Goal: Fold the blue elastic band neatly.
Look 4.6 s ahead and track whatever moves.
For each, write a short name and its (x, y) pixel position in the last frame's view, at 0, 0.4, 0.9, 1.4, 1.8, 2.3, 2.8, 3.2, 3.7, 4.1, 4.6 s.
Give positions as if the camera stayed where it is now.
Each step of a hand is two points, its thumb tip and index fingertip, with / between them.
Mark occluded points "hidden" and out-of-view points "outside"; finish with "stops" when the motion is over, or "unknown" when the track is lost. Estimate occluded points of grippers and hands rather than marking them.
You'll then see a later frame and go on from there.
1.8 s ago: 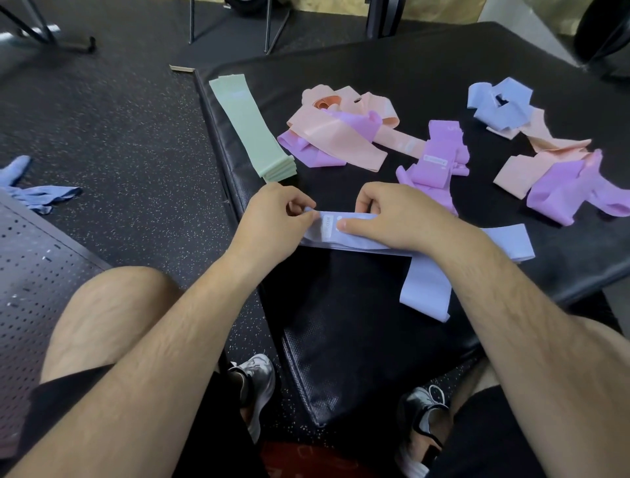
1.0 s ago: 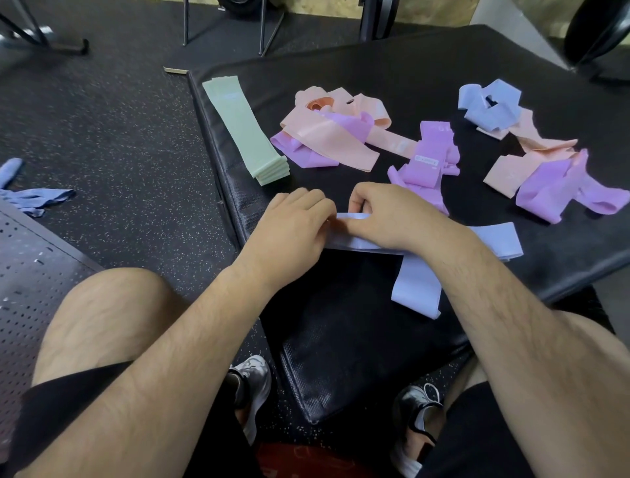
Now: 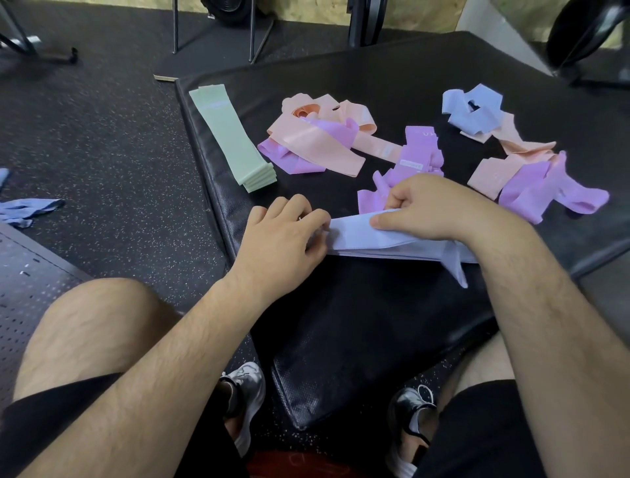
blue elastic band: (374, 235) (368, 238) (376, 231) (390, 234) (395, 237) (346, 237) (346, 238) (356, 238) (359, 236) (379, 243) (379, 243)
left hand: (318, 236)/(320, 227) (327, 235)/(323, 235) (372, 238)/(361, 235) (369, 243)/(381, 234) (371, 241)/(383, 236) (424, 242)/(418, 242) (440, 245)/(435, 244) (451, 241)/(434, 242) (459, 238)/(460, 233) (476, 157)/(479, 140) (461, 132)/(468, 130)
right hand: (374, 220)/(399, 221) (374, 229)/(403, 226) (378, 231)/(393, 234) (399, 228)/(420, 231) (423, 227)/(442, 228) (430, 228)/(443, 232) (462, 237)/(473, 232) (484, 241)/(488, 223) (488, 226)/(482, 227) (501, 166)/(499, 135) (505, 146)/(500, 124)

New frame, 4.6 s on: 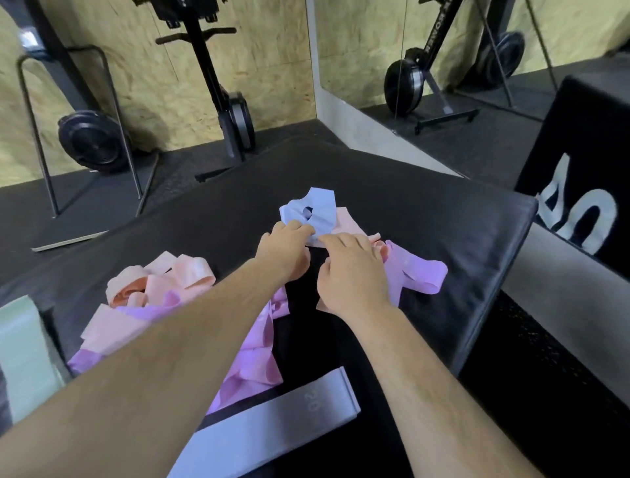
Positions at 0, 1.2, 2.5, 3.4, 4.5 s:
blue elastic band: (309, 214) (304, 255) (231, 452) (245, 416) (238, 431)
left hand: (300, 246)/(309, 238) (284, 232)/(299, 228) unknown
right hand: (331, 261)/(320, 239) (325, 245)/(313, 223) outside (117, 477)/(166, 455) (131, 477)/(180, 450)

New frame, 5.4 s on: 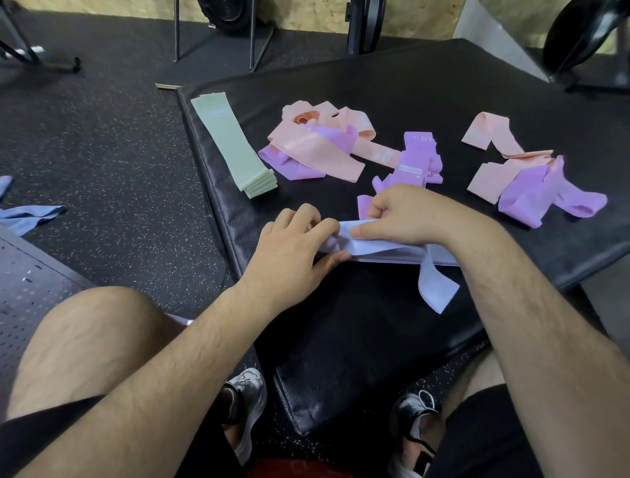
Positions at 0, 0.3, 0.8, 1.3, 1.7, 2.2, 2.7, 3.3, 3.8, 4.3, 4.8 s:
blue elastic band: (379, 244) (379, 242) (377, 244) (393, 237) (399, 238) (396, 240) (351, 242) (350, 240) (367, 241) stops
left hand: (348, 249)/(329, 234) (349, 249)/(331, 233) (350, 237)/(334, 236) (385, 248)/(371, 244) (397, 254)/(374, 242) (399, 251)/(374, 242) (418, 246)/(410, 242) (419, 248)/(418, 239) (439, 243)/(439, 240) (450, 243)/(445, 240) (453, 246)/(455, 242)
right hand: (355, 231)/(378, 234) (376, 228)/(400, 234) (375, 233)/(403, 237) (386, 235)/(404, 238) (412, 227)/(430, 232) (415, 232)/(441, 234) (419, 231)/(437, 233) (449, 233)/(464, 232) (460, 237)/(473, 236) (462, 236)/(476, 236) (483, 238)/(492, 230)

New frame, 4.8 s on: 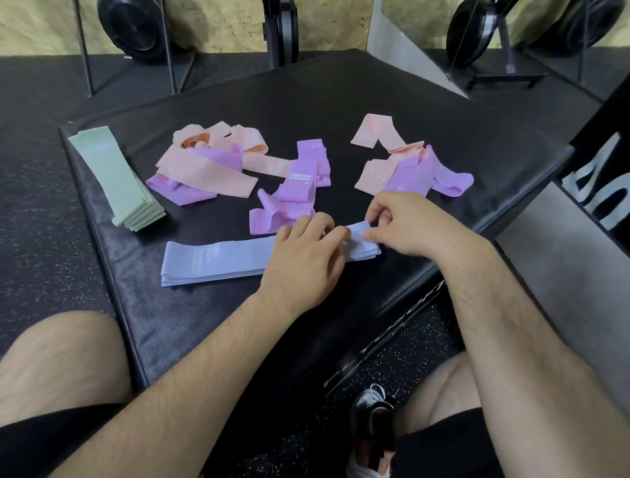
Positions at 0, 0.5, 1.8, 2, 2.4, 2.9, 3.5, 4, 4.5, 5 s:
stack of blue elastic bands: (261, 264) (261, 264) (289, 257) (284, 261) (286, 261) (285, 264) (284, 264) (298, 268) stops
bunch of pink and purple bands: (408, 166) (408, 166) (408, 166) (408, 166) (408, 166) (408, 166) (408, 166) (408, 166) (410, 172) (352, 148)
left hand: (335, 244)/(339, 239) (339, 239)/(337, 228) (274, 267)/(259, 246) (220, 277)/(204, 258) (199, 278)/(193, 267) (193, 263)/(189, 255) (195, 263)/(198, 266) (352, 205)/(352, 195) (407, 172)/(425, 136) (349, 123)/(365, 116)
right hand: (364, 231)/(370, 222) (365, 235)/(346, 228) (362, 260)/(366, 253) (363, 264)/(367, 257) (370, 266)/(373, 259) (367, 259)/(373, 233) (366, 257)/(356, 259) (373, 200)/(362, 198) (426, 165)/(431, 148) (379, 138)/(368, 108)

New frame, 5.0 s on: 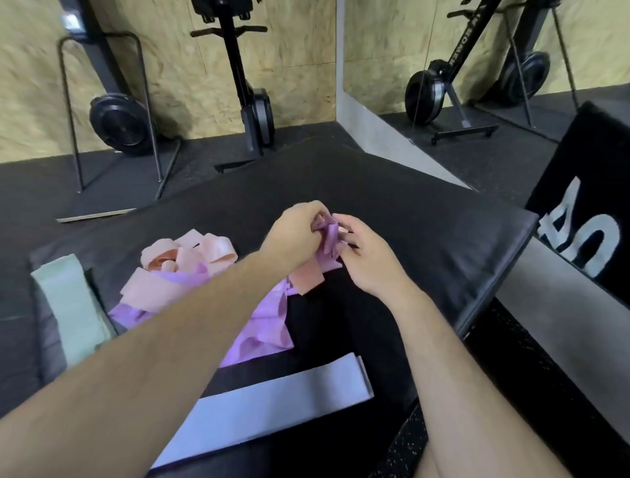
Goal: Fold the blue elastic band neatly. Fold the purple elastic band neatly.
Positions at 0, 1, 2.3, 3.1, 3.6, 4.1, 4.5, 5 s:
stack of blue elastic bands: (258, 409) (262, 398) (247, 408) (383, 285) (404, 280) (406, 287) (406, 286) (415, 282)
bunch of pink and purple bands: (321, 248) (235, 259) stops
left hand: (313, 232)/(328, 224) (242, 420)/(252, 404) (177, 442)/(157, 428) (334, 293)/(335, 284) (370, 302)/(363, 283) (366, 309)/(367, 311) (389, 329)/(377, 307) (314, 318)/(309, 299)
right hand: (344, 245)/(328, 218) (273, 411)/(269, 365) (315, 399)/(314, 388) (456, 261)/(469, 241) (457, 242)/(471, 229) (455, 246)/(463, 234) (440, 288)/(427, 273) (329, 302)/(318, 296)

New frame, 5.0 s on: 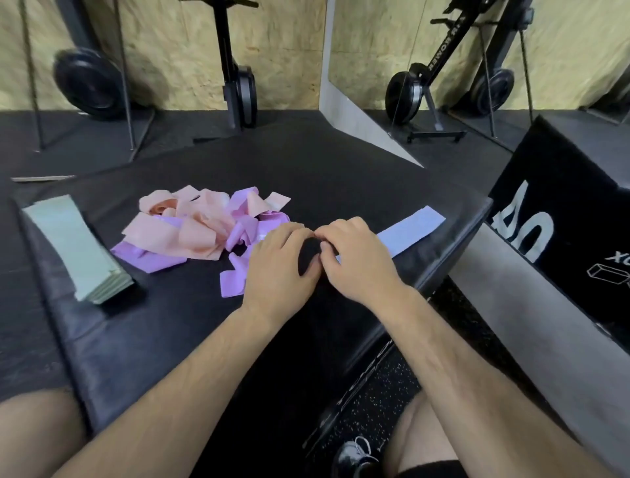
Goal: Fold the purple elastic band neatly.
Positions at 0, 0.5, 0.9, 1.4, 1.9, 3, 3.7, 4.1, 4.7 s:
purple elastic band: (236, 276) (236, 276) (254, 271) (230, 260) (188, 294) (194, 289) (179, 290) (183, 292) (180, 314)
left hand: (313, 253)/(309, 239) (241, 282)/(236, 260) (246, 276)/(245, 259) (228, 268)/(223, 238) (156, 298)/(160, 282) (166, 268)/(167, 266) (164, 267)/(153, 281) (157, 273)/(157, 279) (128, 299)/(131, 277)
right hand: (328, 240)/(317, 237) (255, 283)/(247, 272) (259, 270)/(260, 265) (237, 258)/(232, 253) (207, 305)/(182, 260) (214, 271)/(210, 254) (193, 266)/(200, 270) (169, 301)/(167, 296) (151, 300)/(160, 306)

